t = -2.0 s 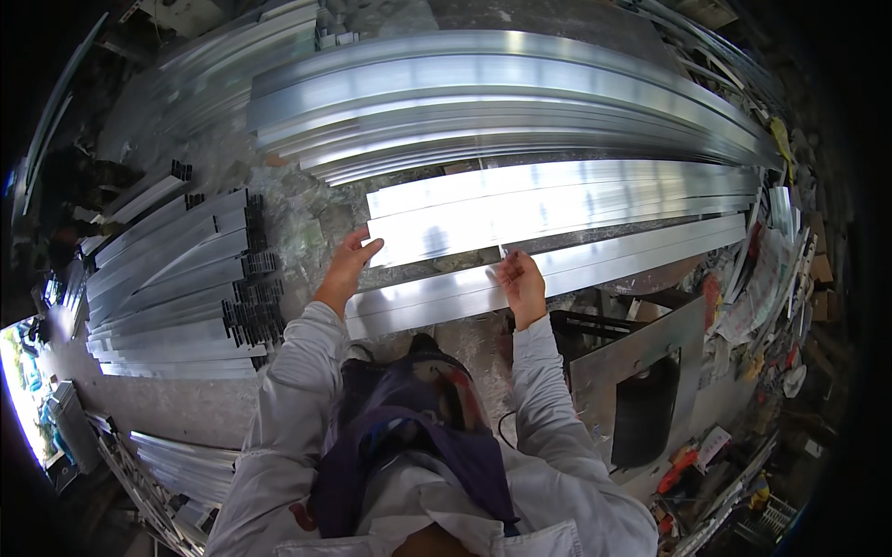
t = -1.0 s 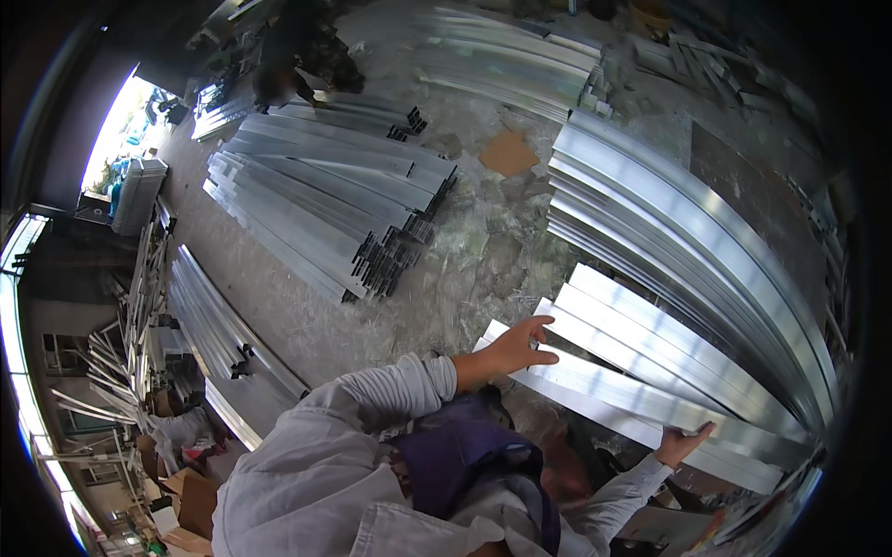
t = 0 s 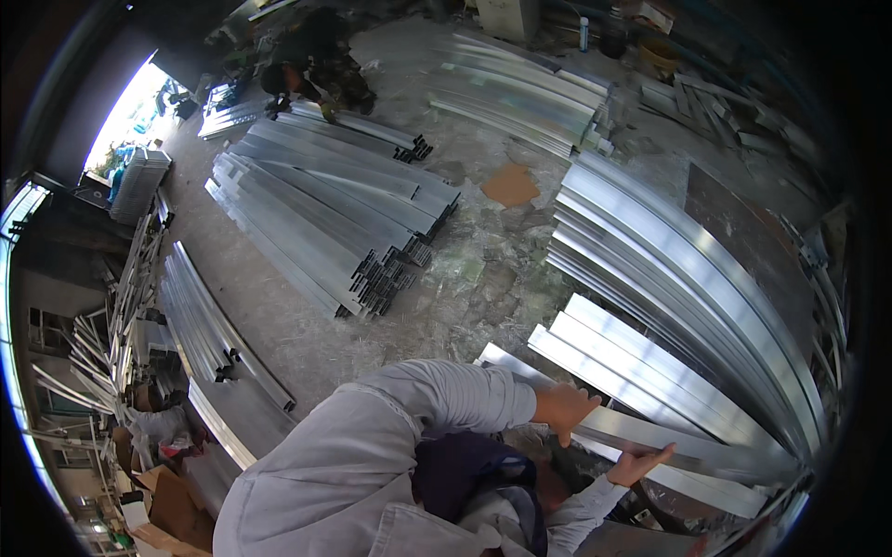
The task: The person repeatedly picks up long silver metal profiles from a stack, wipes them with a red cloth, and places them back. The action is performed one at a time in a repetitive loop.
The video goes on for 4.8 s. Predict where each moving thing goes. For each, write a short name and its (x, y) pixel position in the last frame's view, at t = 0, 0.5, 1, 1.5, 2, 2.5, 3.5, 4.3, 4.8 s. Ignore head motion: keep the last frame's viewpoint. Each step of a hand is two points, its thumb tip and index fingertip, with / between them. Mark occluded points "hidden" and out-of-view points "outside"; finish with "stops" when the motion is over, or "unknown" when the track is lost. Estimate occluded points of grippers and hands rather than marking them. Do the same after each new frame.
long silver metal profiles (nested pair): (652, 440) (617, 447) (598, 449) (523, 486) (495, 525) outside (357, 485) (478, 541) (346, 476)
left hand: (558, 444)/(591, 399) (532, 439)/(549, 410) (452, 420)/(466, 393) (356, 389)/(368, 379) (364, 433)/(375, 420) (395, 528)/(414, 513) (283, 430)/(293, 421) (453, 546)/(475, 526) (287, 429)/(296, 416)
right hand: (648, 444)/(675, 443) (645, 453)/(642, 447) (609, 457)/(641, 456) (500, 479)/(513, 467) (469, 531)/(481, 516) outside (365, 480)/(370, 480) outside (345, 460)/(350, 464)

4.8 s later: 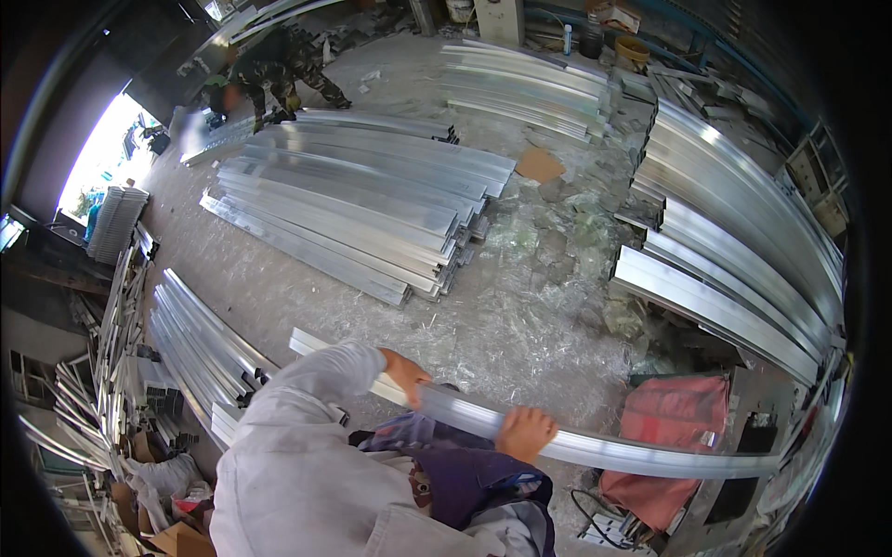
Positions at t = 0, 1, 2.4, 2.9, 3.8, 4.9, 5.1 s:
long silver metal profiles (nested pair): (516, 434) (663, 445) (678, 455) (605, 441) (663, 446) (568, 429) (631, 444)
left hand: (413, 410)/(415, 394) (658, 456)/(654, 436) (670, 470)/(656, 455) (479, 419)/(485, 399) (649, 457)/(639, 426) (427, 402)/(429, 378) (557, 441)/(566, 410)
right hand: (515, 410)/(519, 414) (724, 438)/(723, 440) (718, 464)/(730, 450) (590, 435)/(593, 426) (721, 449)/(725, 444) (527, 419)/(534, 407) (657, 443)/(660, 437)

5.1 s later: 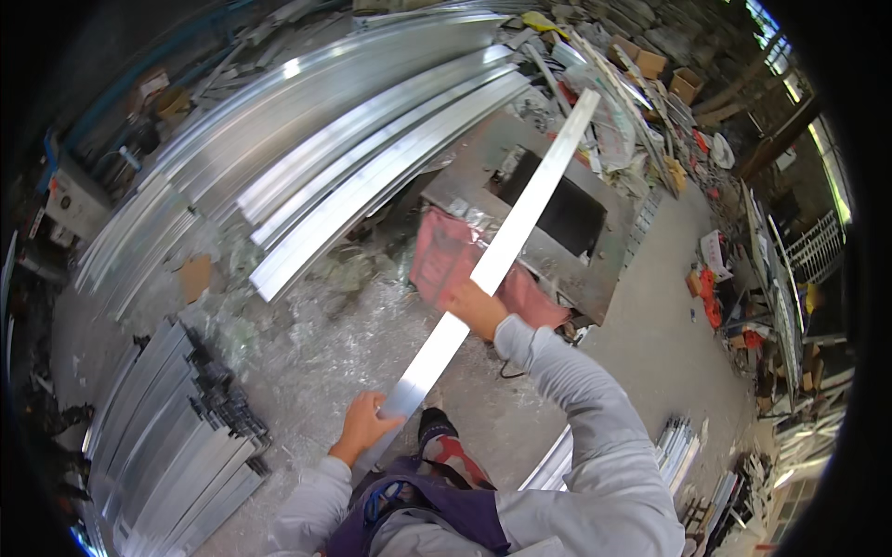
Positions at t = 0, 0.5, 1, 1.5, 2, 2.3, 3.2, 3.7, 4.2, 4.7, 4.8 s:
long silver metal profiles (nested pair): (443, 343) (460, 335) (378, 441) (439, 355) (444, 334) (380, 417) (471, 286) (408, 374) (380, 428) (453, 335) (450, 329)
left hand: (402, 420)/(378, 397) (440, 374)/(418, 367) (282, 510)/(295, 522) (379, 421)/(372, 410) (405, 385)/(394, 378) (305, 512)/(296, 509) (483, 305)/(466, 296) (366, 462)/(350, 431) (300, 477)/(313, 489) (445, 345)/(433, 336) (447, 348)/(435, 332)
right hand: (457, 313)/(452, 308) (506, 265)/(501, 259) (346, 477)/(343, 471) (455, 314)/(450, 313) (479, 277)/(475, 268) (357, 441)/(352, 434) (518, 245)/(534, 237) (407, 345)/(438, 338) (373, 432)/(385, 417) (500, 271)/(498, 269) (496, 267)/(492, 269)

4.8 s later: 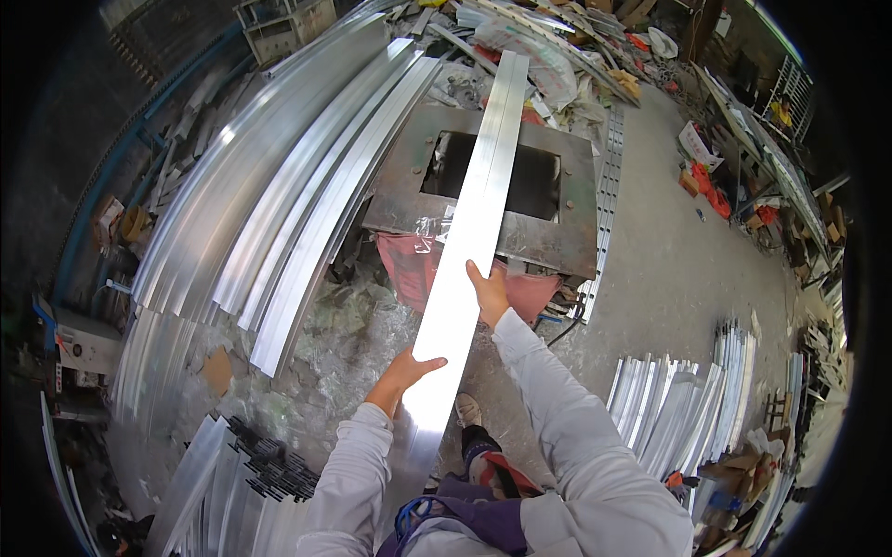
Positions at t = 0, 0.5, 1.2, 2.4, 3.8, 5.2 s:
long silver metal profiles (nested pair): (446, 341) (423, 418) (438, 365) (429, 458) (416, 458) (429, 375)
left hand: (447, 362)/(434, 347) (407, 483)/(400, 462) (435, 409)/(423, 390) (391, 555)/(387, 544) (391, 535)/(386, 523) (431, 426)/(416, 385)
right hand: (469, 264)/(469, 265) (430, 397)/(443, 391) (462, 314)/(484, 291) (385, 502)/(368, 482) (389, 490)/(378, 471) (431, 352)/(451, 335)

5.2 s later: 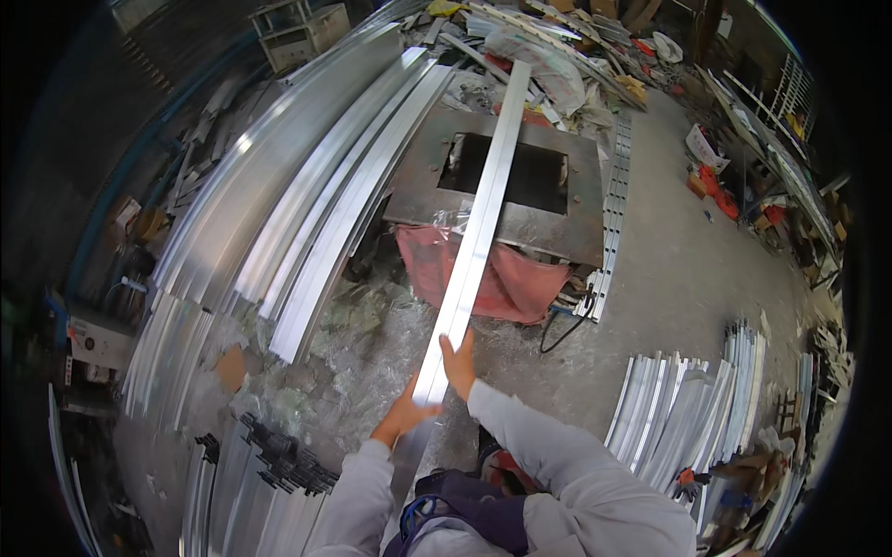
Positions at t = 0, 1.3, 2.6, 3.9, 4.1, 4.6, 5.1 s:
long silver metal profiles (nested pair): (439, 362) (300, 536) (454, 336) (459, 266) (460, 287) (438, 448) (446, 393)
left hand: (441, 411)/(427, 373) outside (460, 369)/(441, 364) (469, 246)/(446, 257) (466, 282)/(446, 284) (415, 526)/(406, 518) (434, 474)/(407, 462)
right hand: (440, 340)/(460, 325) (317, 539)/(304, 500) (436, 279)/(451, 277) (453, 183)/(463, 185) (452, 220)/(462, 223) (406, 487)/(409, 483) (437, 403)/(430, 400)

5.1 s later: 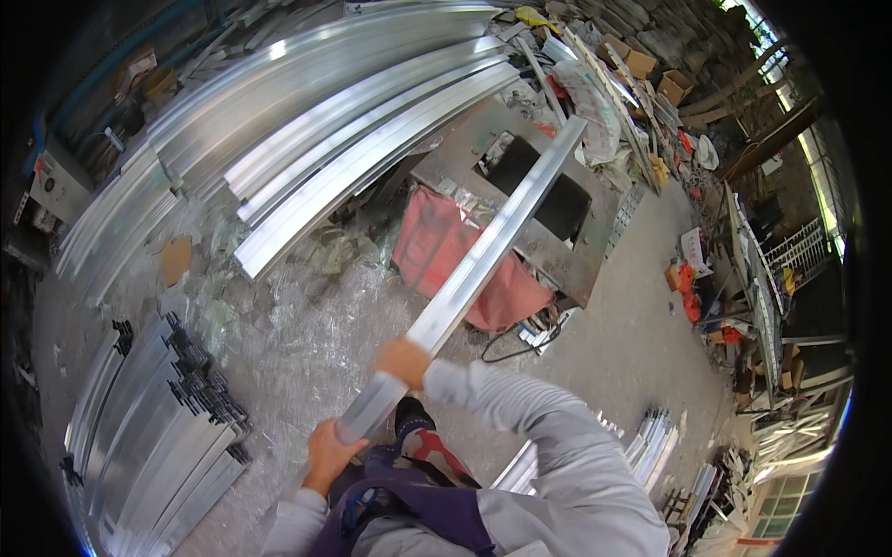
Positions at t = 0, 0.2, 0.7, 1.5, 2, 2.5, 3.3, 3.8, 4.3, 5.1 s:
long silver metal profiles (nested pair): (401, 368) (433, 309) (427, 332) (388, 375) (446, 292) (356, 414) (448, 265) (406, 326) (352, 419) (440, 284)
left hand: (363, 444)/(338, 424) (408, 362)/(388, 344) (379, 386)/(378, 385) (316, 445)/(327, 449) (435, 307)/(414, 309) (272, 482)/(277, 493) (454, 273)/(426, 284) (356, 406)/(343, 394) (296, 510)/(286, 499) (427, 297)/(404, 299)
right hand: (390, 374)/(384, 369) (467, 255)/(458, 248) (458, 294)/(447, 287) (383, 377)/(375, 374) (495, 212)/(491, 207) (334, 445)/(326, 438) (488, 217)/(480, 202) (414, 316)/(408, 312) (323, 458)/(320, 453) (482, 213)/(477, 209)

